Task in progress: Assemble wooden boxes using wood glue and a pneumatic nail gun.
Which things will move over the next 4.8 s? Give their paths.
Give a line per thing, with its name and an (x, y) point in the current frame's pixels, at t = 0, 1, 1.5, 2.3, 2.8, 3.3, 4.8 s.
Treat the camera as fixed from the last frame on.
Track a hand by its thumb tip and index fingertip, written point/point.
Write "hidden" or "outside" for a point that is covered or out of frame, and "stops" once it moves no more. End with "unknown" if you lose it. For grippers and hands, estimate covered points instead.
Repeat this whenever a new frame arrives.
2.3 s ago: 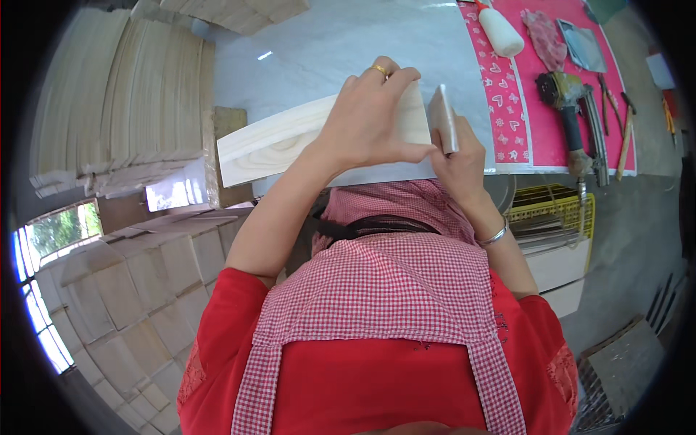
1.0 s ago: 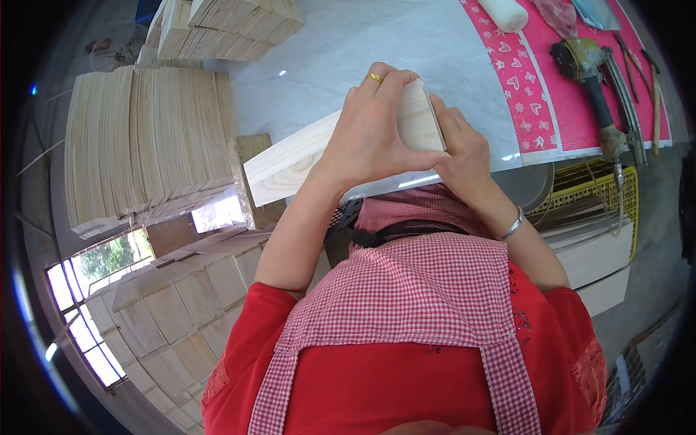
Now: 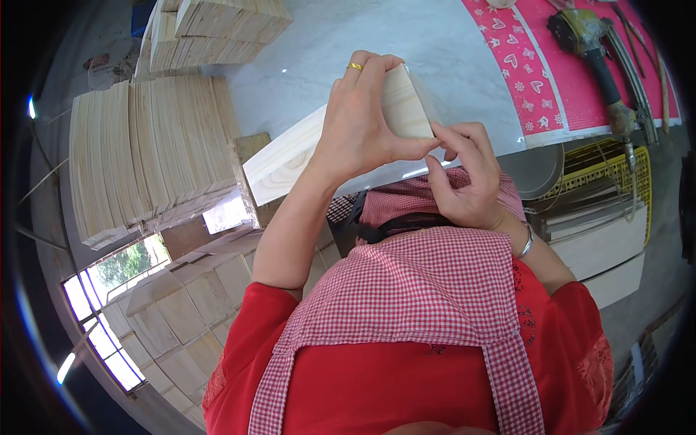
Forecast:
long wooden board with attached end piece: (332, 141) (328, 141) (331, 129) (330, 123) (332, 124) (333, 125) (339, 150)
small wooden end panel: (426, 102) hidden hidden hidden hidden hidden (400, 56)
pneumatic nail gun: (597, 65) (588, 50) (598, 30) (541, 77) (524, 80) (497, 71) (602, 24)
left hand: (424, 137)/(397, 70) (435, 136)/(402, 67) (445, 120)/(411, 54) (445, 123)/(413, 57) (446, 121)/(415, 58) (447, 119)/(406, 63) (365, 149)/(357, 129)
right hand: (433, 162)/(435, 123) (592, 73)/(596, 60) (604, 56)/(612, 43) (569, 127)/(551, 68) (558, 131)/(537, 67) (539, 116)/(517, 53) (614, 55)/(611, 19)

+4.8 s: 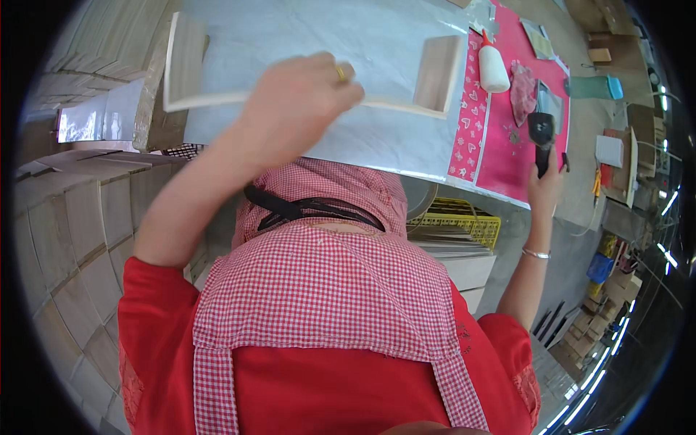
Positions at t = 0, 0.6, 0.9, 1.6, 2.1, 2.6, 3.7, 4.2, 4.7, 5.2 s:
long wooden board with attached end piece: (308, 100) (332, 102) (337, 99) (329, 105) (319, 105) (334, 99) (301, 82) (310, 88) (319, 94) (319, 95)
small wooden end panel: (437, 74) (446, 113) (458, 116) (468, 110) (464, 110) (466, 112) (408, 88) (415, 99) (422, 110) (434, 115)
pneumatic nail gun: (542, 141) (534, 155) stops
white glue bottle with red nozzle: (493, 67) (492, 64) (517, 73) (299, 103) (275, 101) (291, 45) (499, 149) (502, 108) (503, 78) (490, 64)
left hand: (337, 115)/(340, 93) (361, 123)/(360, 78) (370, 125)/(368, 76) (374, 121)/(372, 78) (373, 115)/(370, 79) (376, 130)/(363, 78) (314, 108)/(312, 59) unknown
right hand: (534, 160)/(550, 143) (493, 80)/(516, 76) (508, 67)/(524, 73) (312, 119)/(353, 56) (293, 118)/(313, 53) (294, 66)/(328, 11) (498, 156)/(529, 129) (498, 112)/(531, 97) (491, 82)/(515, 88) (495, 70)/(507, 71)

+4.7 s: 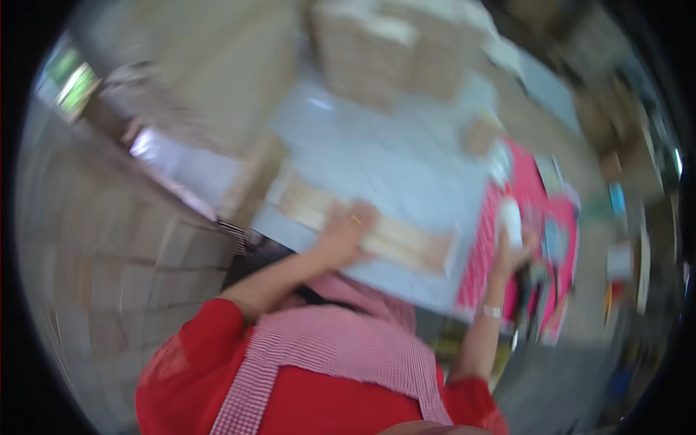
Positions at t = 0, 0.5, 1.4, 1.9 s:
white glue bottle with red nozzle: (510, 222) (500, 211) (500, 211) hidden
long plain wooden board: hidden outside hidden (431, 132)
left hand: (369, 257)/(372, 215) outside unknown
right hand: (501, 227)/(520, 229) (508, 214)/(518, 213) (515, 226)/(526, 220) (534, 216)/(511, 198)

